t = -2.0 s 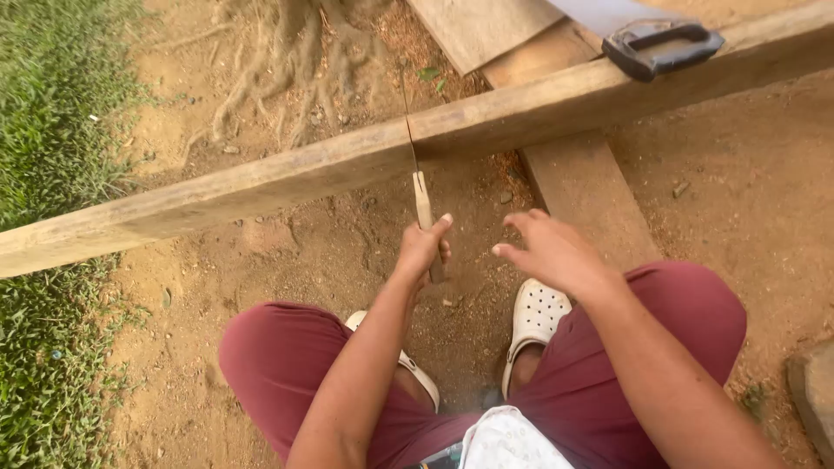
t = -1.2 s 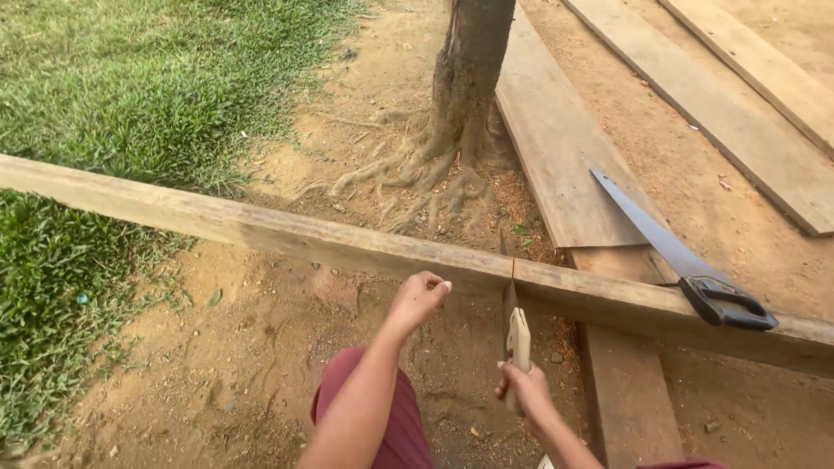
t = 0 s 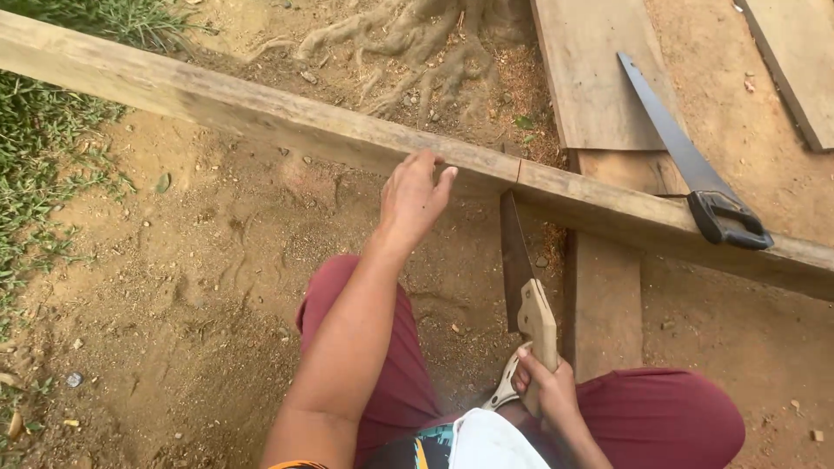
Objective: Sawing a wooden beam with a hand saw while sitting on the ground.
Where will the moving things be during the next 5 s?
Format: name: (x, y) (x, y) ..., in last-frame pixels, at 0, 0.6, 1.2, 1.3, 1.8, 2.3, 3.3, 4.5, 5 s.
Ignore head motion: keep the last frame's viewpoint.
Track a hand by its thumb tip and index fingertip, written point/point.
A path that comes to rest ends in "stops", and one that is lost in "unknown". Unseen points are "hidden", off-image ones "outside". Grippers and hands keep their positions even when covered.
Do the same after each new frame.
wooden-handled hand saw: (532, 292) (529, 275) (510, 214) (514, 234) (511, 246) (521, 296) (510, 236) (514, 297) (511, 280)
left hand: (453, 169)/(439, 161) (454, 172)/(442, 164) (456, 175)/(440, 169) (456, 176)/(441, 171) (468, 179)/(453, 171) (469, 177)/(457, 173) (464, 176)/(449, 166) (478, 190)/(463, 179) (464, 183)/(448, 173)
right hand: (522, 350)/(526, 359) (516, 336)/(521, 335) (500, 255)/(504, 254) (501, 275)/(504, 280) (500, 289)/(505, 300) (515, 350)/(518, 356) (498, 277)/(501, 279) (505, 353)/(508, 354) (501, 335)/(505, 338)

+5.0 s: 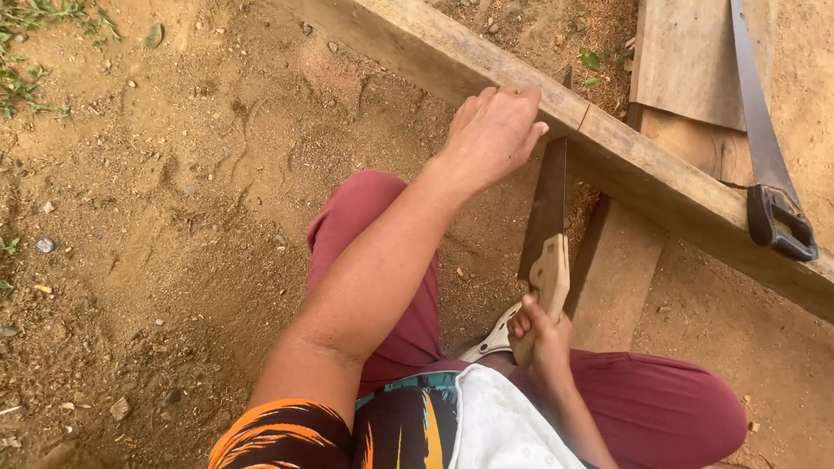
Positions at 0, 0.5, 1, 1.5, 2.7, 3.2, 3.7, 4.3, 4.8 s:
wooden-handled hand saw: (551, 248) (570, 185) (551, 236) (548, 237) (562, 206) (562, 277) (569, 164) (563, 184) (553, 271)
left hand: (542, 126)/(524, 109) (539, 130)/(521, 113) (553, 129)/(537, 111) (545, 122)/(532, 107) (564, 127)/(548, 107) (561, 133)/(545, 113) (552, 134)/(536, 111) (561, 134)/(547, 115) (557, 139)/(544, 121)
right hand: (526, 302)/(528, 305) (547, 224)/(548, 230) (528, 285)/(529, 287) (519, 289)/(521, 290) (538, 254)/(537, 253) (546, 334)/(543, 335) (547, 201)/(548, 204) (541, 228)/(544, 228) (539, 324)/(538, 326)

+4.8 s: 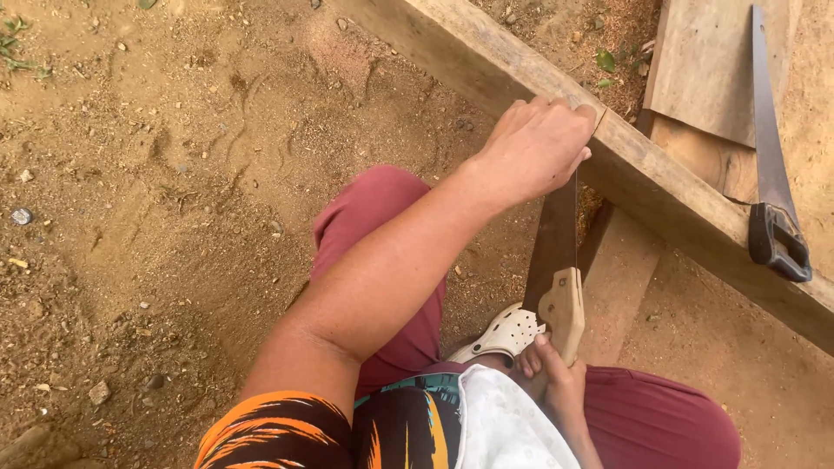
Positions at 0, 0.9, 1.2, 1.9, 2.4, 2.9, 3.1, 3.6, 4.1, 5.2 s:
wooden-handled hand saw: (562, 280) (568, 249) (596, 170) (594, 174) (565, 240) (554, 257) (550, 261) (566, 242) (594, 170) (555, 281)
left hand: (585, 148)/(572, 128) (579, 162)/(567, 139) (573, 166)/(563, 141) (577, 165)/(567, 141) (580, 175)/(570, 149) (567, 174)/(552, 153) (583, 169)/(570, 146) (574, 171)/(559, 148) stops
right hand: (543, 333)/(542, 334) (531, 299)/(530, 300) (558, 206)/(552, 206) (555, 211)/(550, 213) (526, 288)/(525, 291) (516, 308)/(518, 312) (513, 311)/(515, 316) (528, 292)/(528, 295) (558, 209)/(554, 211) (526, 331)/(524, 335)

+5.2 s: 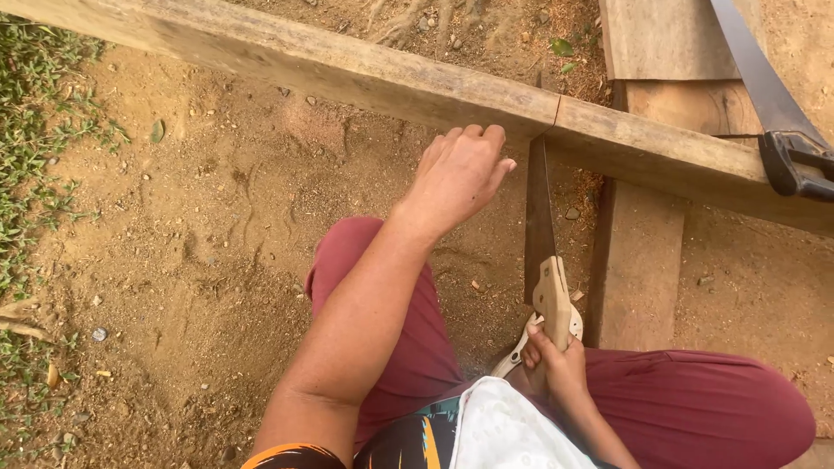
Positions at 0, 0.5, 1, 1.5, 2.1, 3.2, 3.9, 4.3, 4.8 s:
wooden-handled hand saw: (549, 270) (552, 161) (552, 184) (549, 250) (543, 198) (553, 199) (550, 248) (552, 179) (549, 161)
right hand: (532, 326)/(534, 330) (530, 206)/(531, 208) (535, 233)/(537, 235) (531, 306)/(532, 311) (518, 246)/(520, 247) (537, 249)/(540, 255) (538, 301)/(538, 306) (533, 225)/(534, 226) (531, 206)/(534, 209)

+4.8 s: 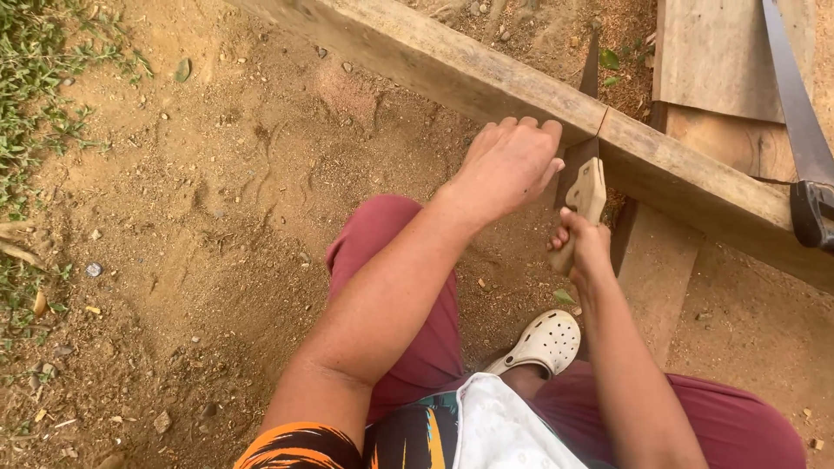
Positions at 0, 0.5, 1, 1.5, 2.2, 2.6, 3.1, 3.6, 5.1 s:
wooden-handled hand saw: (588, 173) (597, 232) (602, 231) (622, 186) (603, 203) (581, 273) (621, 184) (599, 216) (611, 185)
left hand: (558, 162)/(540, 143) (601, 252)/(557, 248) (598, 306)/(570, 297) (612, 237)/(596, 238) (594, 254)/(573, 256) (574, 339)/(559, 340) (608, 235)/(599, 238) (581, 272)/(571, 274) (596, 236)/(583, 239)
right hand: (561, 216)/(562, 219) (545, 296)/(543, 286) outside outside (808, 274)/(818, 250) (800, 283)/(806, 259) (787, 279)/(796, 257) (798, 283)/(806, 260) (794, 282)/(804, 258)

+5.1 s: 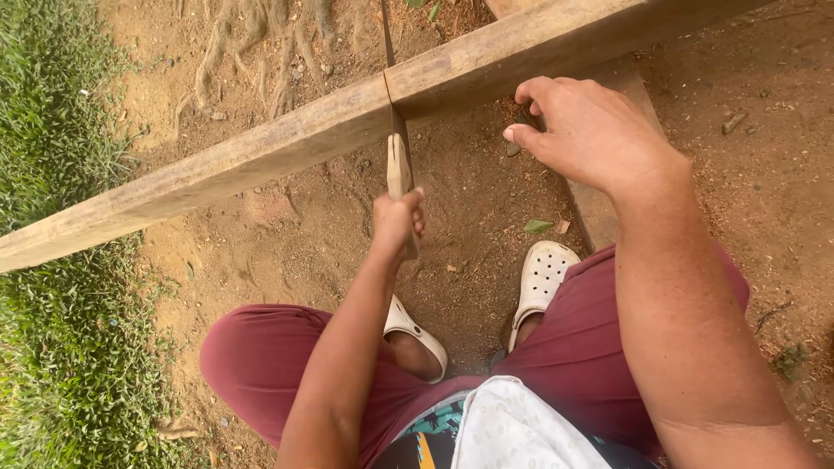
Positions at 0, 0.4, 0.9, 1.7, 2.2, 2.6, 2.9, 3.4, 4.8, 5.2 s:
wooden-handled hand saw: (396, 146) (415, 244) (401, 153) (405, 160) (400, 163) (415, 253) (402, 163) (412, 266) (405, 169) (400, 171)
left hand: (423, 193)/(423, 200) (442, 300)/(437, 309) (432, 199)/(430, 205) (437, 210)/(437, 214) (425, 211)/(426, 217) (442, 300)/(439, 313) (428, 210)/(429, 217) (439, 321)/(433, 330) (441, 207)/(438, 219) (428, 219)/(424, 226)
right hand: (514, 132)/(527, 92) (510, 138)/(523, 99) (512, 138)/(527, 100) (510, 137)/(527, 100) (514, 141)/(528, 100) (509, 141)/(522, 102) (507, 144)/(521, 101) (509, 141)/(523, 100) (513, 142)/(530, 100) (509, 150)/(523, 109)

